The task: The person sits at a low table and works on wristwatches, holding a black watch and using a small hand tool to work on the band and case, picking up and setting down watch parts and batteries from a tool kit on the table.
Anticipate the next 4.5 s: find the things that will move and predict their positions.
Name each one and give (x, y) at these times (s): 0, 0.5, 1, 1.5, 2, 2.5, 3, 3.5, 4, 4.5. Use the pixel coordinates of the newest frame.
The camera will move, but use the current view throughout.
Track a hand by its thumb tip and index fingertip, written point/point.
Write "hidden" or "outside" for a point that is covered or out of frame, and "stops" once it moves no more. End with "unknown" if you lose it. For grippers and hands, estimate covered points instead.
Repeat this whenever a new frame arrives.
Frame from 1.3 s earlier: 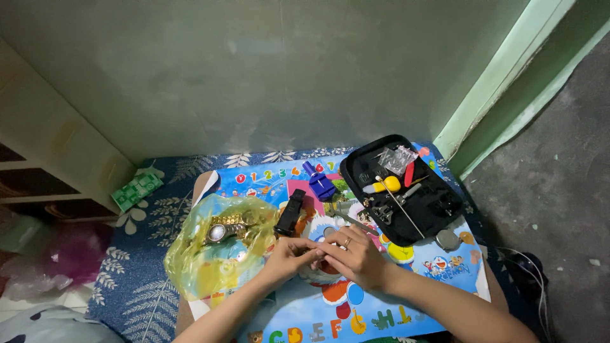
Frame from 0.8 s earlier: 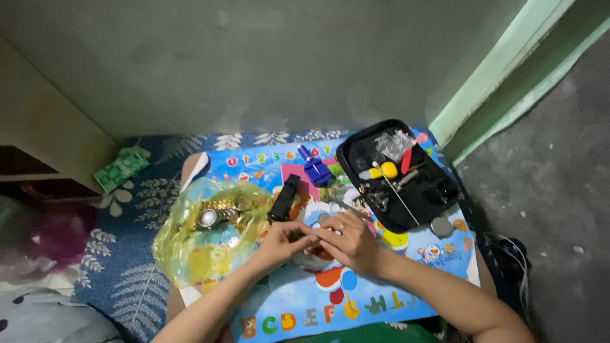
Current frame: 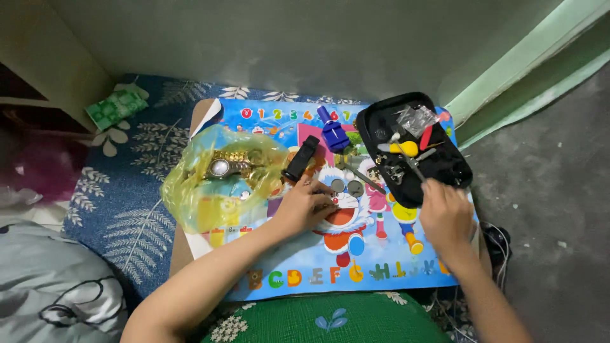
small thin metal hammer: (415, 168) (368, 221) (366, 221) (364, 224) (361, 224) (369, 221) (411, 163) (410, 172) stops
right hand: (424, 187)/(424, 185) (386, 237)/(384, 227) (387, 236)/(384, 231) (387, 238)/(384, 230) (383, 239)/(380, 231) (388, 235)/(386, 231) (424, 171)/(426, 170) (346, 172)/(344, 171) (337, 165)/(333, 167) (334, 185)/(336, 184)

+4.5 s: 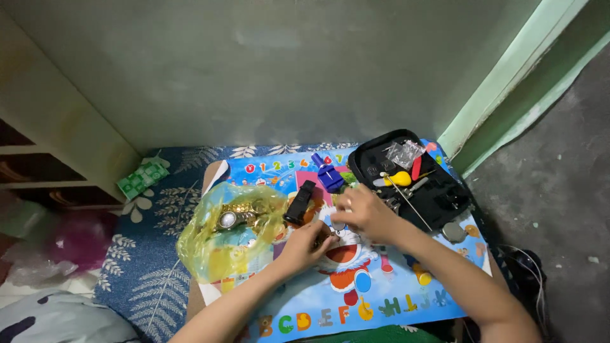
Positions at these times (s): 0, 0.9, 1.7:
left hand: (330, 240)/(327, 235) (334, 243)/(334, 241) (335, 251)/(337, 248)
right hand: (334, 220)/(337, 219) (341, 272)/(344, 260) (345, 259)/(341, 256)

